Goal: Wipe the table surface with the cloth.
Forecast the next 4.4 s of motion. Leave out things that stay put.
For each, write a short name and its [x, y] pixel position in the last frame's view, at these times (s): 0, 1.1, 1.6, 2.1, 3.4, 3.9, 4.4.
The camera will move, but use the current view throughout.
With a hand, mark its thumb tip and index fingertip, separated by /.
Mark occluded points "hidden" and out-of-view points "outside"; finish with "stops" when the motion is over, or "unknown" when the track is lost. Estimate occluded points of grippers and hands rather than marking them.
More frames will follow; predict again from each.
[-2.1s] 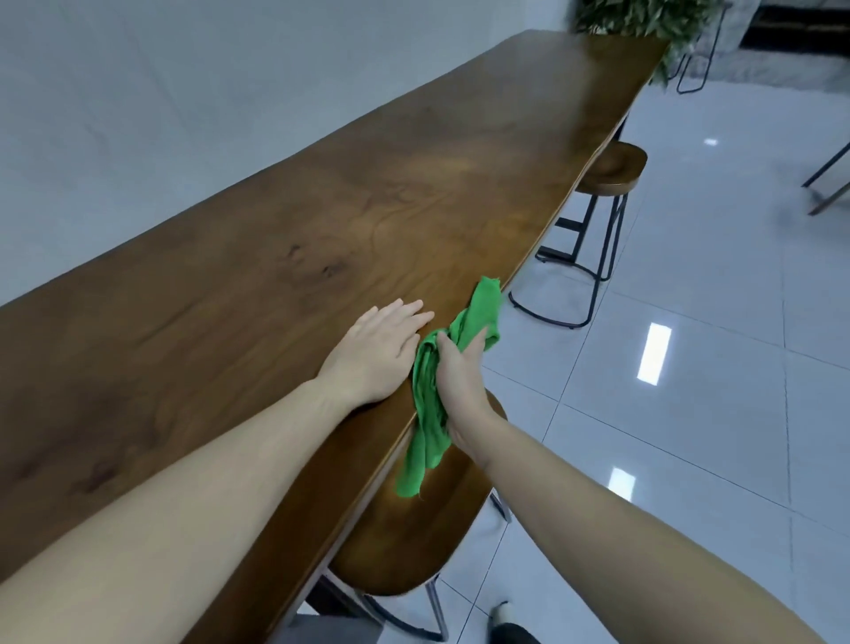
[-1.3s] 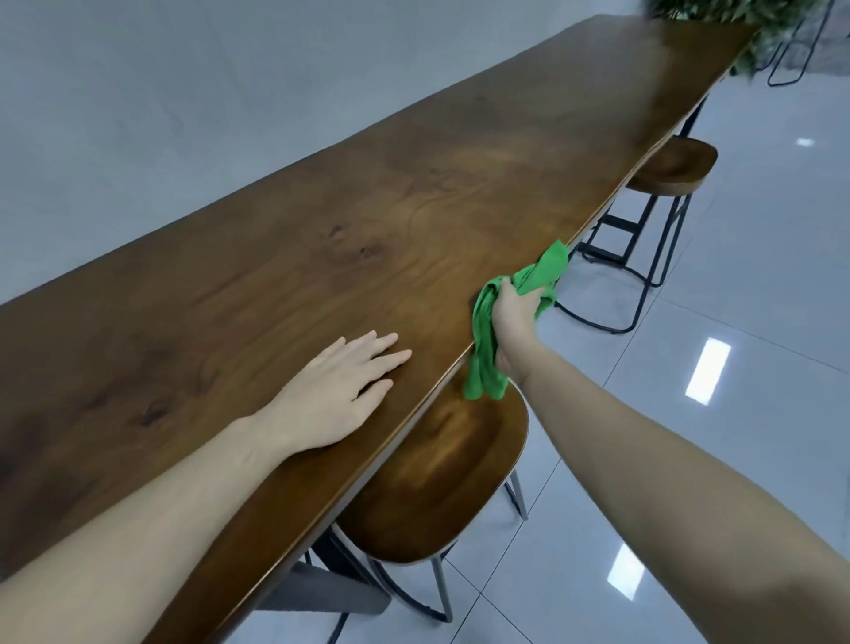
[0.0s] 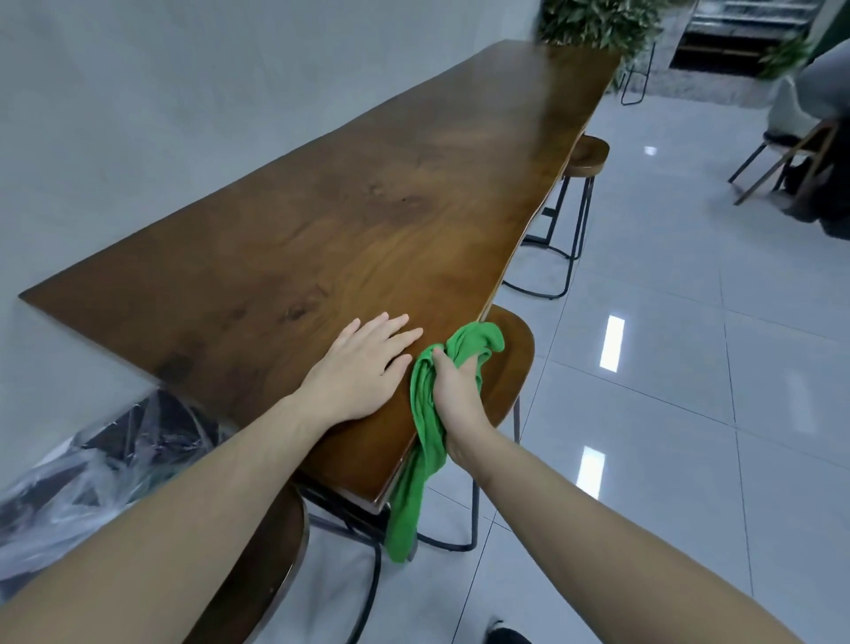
green cleaning cloth: [432, 405] [416, 407] [385, 427] [368, 460] [284, 393] [168, 348] [159, 337]
left hand: [406, 352]/[419, 325] [353, 376]/[372, 368] [268, 481]/[289, 461] [245, 508]/[264, 483] [228, 422]/[204, 410] [221, 398]/[201, 388] [209, 365]/[173, 351]
right hand: [436, 348]/[459, 335] [411, 395]/[404, 359] [396, 478]/[382, 444] [353, 534]/[365, 490] [226, 407]/[187, 411] [115, 355]/[114, 362] [141, 357]/[125, 377]

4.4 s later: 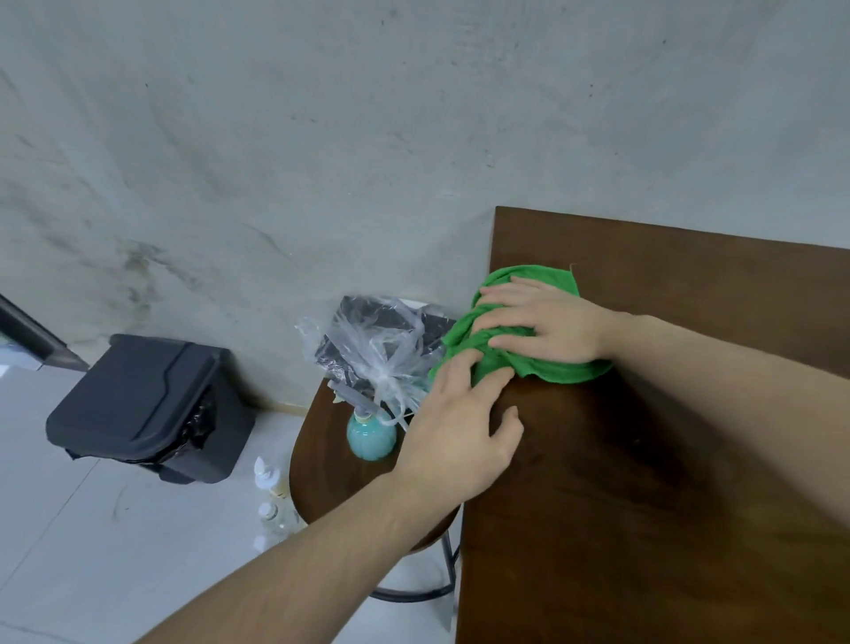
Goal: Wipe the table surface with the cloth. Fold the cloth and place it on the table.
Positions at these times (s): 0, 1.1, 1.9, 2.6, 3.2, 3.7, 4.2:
green cleaning cloth: [521, 329] [507, 240] [578, 446] [633, 536] [784, 537] [701, 416] [690, 385]
left hand: [519, 404]/[513, 358] [545, 363]/[538, 324] [531, 417]/[526, 376] [626, 514]/[588, 432] [786, 346]/[760, 350] [657, 238]/[647, 228] [581, 279]/[635, 258]
right hand: [492, 336]/[473, 327] [481, 235]/[474, 234] [580, 450]/[540, 413] [766, 502]/[768, 511] outside outside [815, 300]/[839, 296]

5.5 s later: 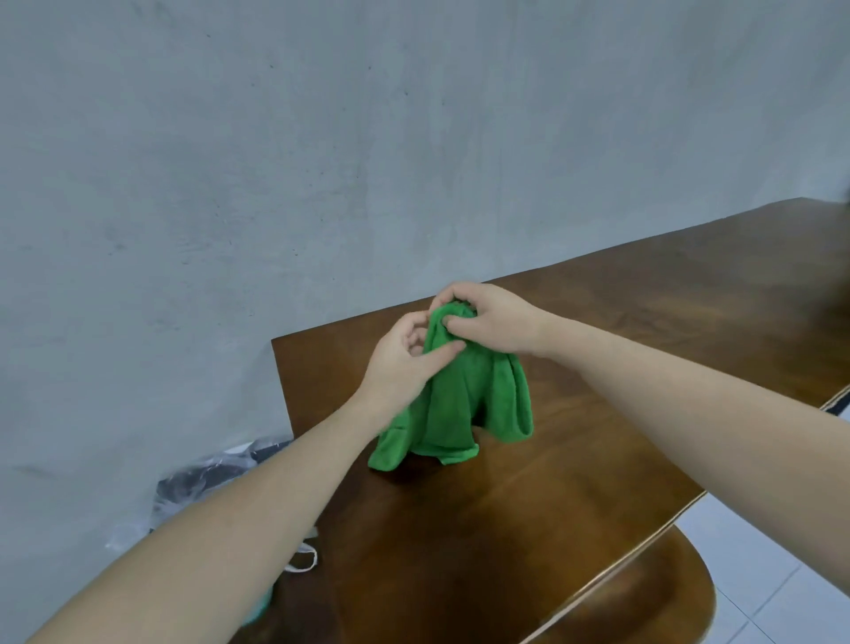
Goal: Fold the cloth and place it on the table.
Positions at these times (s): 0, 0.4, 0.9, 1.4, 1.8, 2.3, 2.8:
green cleaning cloth: [458, 388] [431, 376] [415, 377] [404, 268] [437, 392] [424, 405] [410, 401]
left hand: [459, 346]/[445, 320] [413, 299]/[422, 299] [380, 281]/[387, 287] [340, 230]/[352, 226] [368, 371]/[382, 374] [370, 377]/[367, 383] [353, 373]/[355, 377]
right hand: [447, 321]/[433, 314] [483, 380]/[483, 375] [452, 358]/[454, 360] [453, 250]/[458, 237] [491, 383]/[478, 362] [453, 372]/[449, 354] [438, 359]/[437, 353]

